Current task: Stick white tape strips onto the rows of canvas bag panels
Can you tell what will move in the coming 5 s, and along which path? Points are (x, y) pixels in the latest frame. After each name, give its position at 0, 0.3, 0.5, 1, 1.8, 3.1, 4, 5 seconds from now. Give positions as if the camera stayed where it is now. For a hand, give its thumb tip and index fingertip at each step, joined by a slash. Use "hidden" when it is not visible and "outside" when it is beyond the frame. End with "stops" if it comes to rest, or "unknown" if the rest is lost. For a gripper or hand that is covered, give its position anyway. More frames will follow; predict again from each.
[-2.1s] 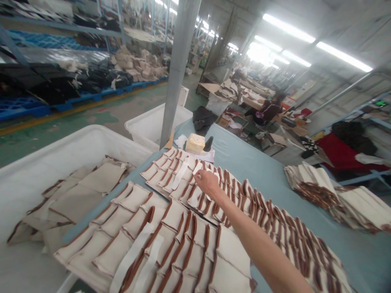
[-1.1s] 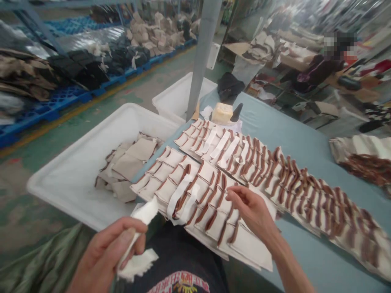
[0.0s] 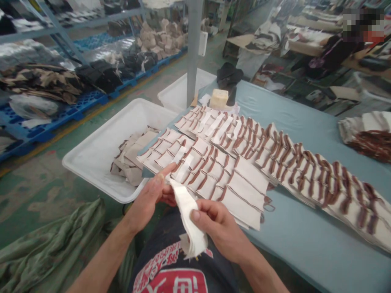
bundle of white tape strips: (190, 220) (159, 208) (143, 205) (144, 202) (152, 210) (146, 198) (144, 208) (140, 215)
left hand: (162, 175)/(173, 167) (135, 181)/(147, 198) (135, 185)/(156, 198) (142, 184)/(155, 178) (152, 189)/(166, 185) (150, 203)/(163, 192) (150, 208)/(155, 212) (151, 208)/(156, 210)
right hand: (189, 212)/(189, 224) (156, 191)/(161, 203) (134, 194)/(148, 206) (149, 212)/(147, 211) (155, 213)/(153, 215) (163, 203)/(160, 209) (167, 204)/(170, 207) (164, 213)/(161, 222)

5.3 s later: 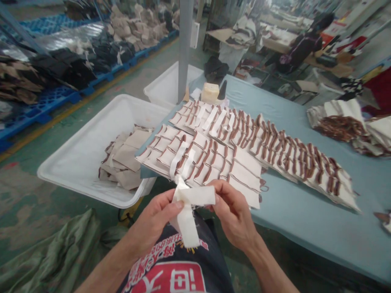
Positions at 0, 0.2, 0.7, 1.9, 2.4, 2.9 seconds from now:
bundle of white tape strips: (185, 215) (186, 210) (189, 198) hidden (184, 178) (201, 204)
white tape strip: (199, 195) (200, 192) (215, 177) (231, 156) (216, 170) (219, 187)
right hand: (209, 194)/(210, 206) (211, 188)/(211, 201) (226, 172)/(222, 180) (255, 146)/(258, 147) (227, 159)/(218, 174) (224, 176)/(213, 189)

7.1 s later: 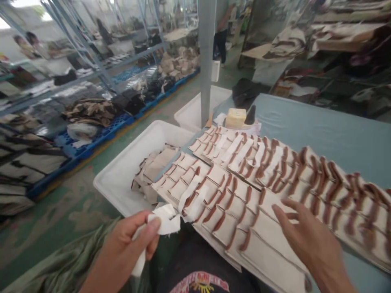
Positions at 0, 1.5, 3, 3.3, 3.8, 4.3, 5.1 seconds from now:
bundle of white tape strips: (153, 230) hidden (149, 248) (138, 248) (142, 254) (141, 257) (144, 260)
white tape strip: hidden (256, 184) (217, 192) stops
right hand: (271, 206)/(277, 203) (268, 168)/(263, 168) (203, 236)/(202, 209) (208, 239)/(207, 222) (139, 284)/(129, 279) (145, 266)/(137, 271) (213, 197)/(214, 200)

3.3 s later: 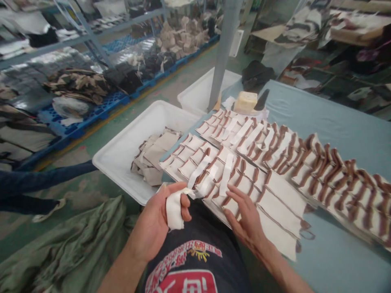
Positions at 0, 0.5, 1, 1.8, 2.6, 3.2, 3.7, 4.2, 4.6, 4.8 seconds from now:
bundle of white tape strips: (175, 208) (172, 217) (171, 219) (181, 219) (204, 232) (228, 246) (208, 242) (207, 238) (198, 232) (198, 247)
white tape strip: hidden hidden hidden (221, 180) (288, 168) (236, 226) (224, 233) (248, 249) (291, 195) (283, 173)
white tape strip: hidden hidden hidden hidden hidden hidden hidden (213, 239) (225, 226) (226, 222)
left hand: (173, 185)/(185, 187) (170, 203)/(177, 185) (172, 204)/(180, 190) (177, 220)/(180, 211) unknown
right hand: (227, 208)/(226, 194) (179, 238)/(174, 232) (179, 225)/(172, 229) (243, 166)/(239, 172) (313, 166)/(298, 175) (241, 236)/(255, 246) (225, 242)/(241, 257) (258, 272)/(265, 262) (328, 186)/(326, 198) (307, 158)/(311, 168)

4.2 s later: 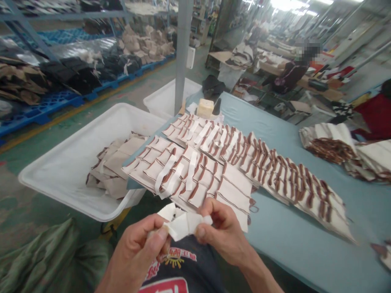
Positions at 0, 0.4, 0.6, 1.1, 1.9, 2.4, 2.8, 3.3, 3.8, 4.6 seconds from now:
bundle of white tape strips: (162, 221) (160, 224) (162, 240) (183, 224) (188, 214) (186, 214) (185, 219) (179, 221) (182, 223) (139, 220)
white tape strip: (197, 221) (230, 175) (228, 162) (217, 149) (229, 124) (236, 142) (225, 156) (211, 176) (209, 185) (209, 185)
white tape strip: (176, 229) (188, 214) (191, 211) (197, 191) stops
left hand: (169, 225)/(163, 249) (167, 229)/(162, 252) (173, 228)/(172, 243) (189, 206)/(188, 217) (191, 202)/(192, 214) (193, 203)/(190, 217) (191, 209)/(189, 222) (186, 212)/(185, 222) (192, 219)/(189, 225) (100, 190)/(137, 186)
right hand: (195, 229)/(207, 226) (244, 162)/(248, 172) (237, 147)/(243, 155) (224, 135)/(227, 138) (232, 117)/(235, 120) (241, 134)/(244, 139) (229, 156)/(231, 158) (209, 192)/(209, 194) (204, 207)/(201, 207) (152, 224)/(143, 235)

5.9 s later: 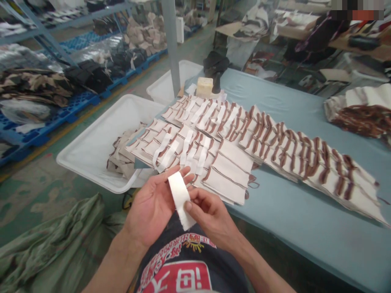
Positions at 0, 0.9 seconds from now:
bundle of white tape strips: (181, 199) (190, 208)
left hand: (172, 171)/(182, 165) (192, 198)/(196, 202)
right hand: (184, 202)/(184, 208) (203, 212)/(198, 205)

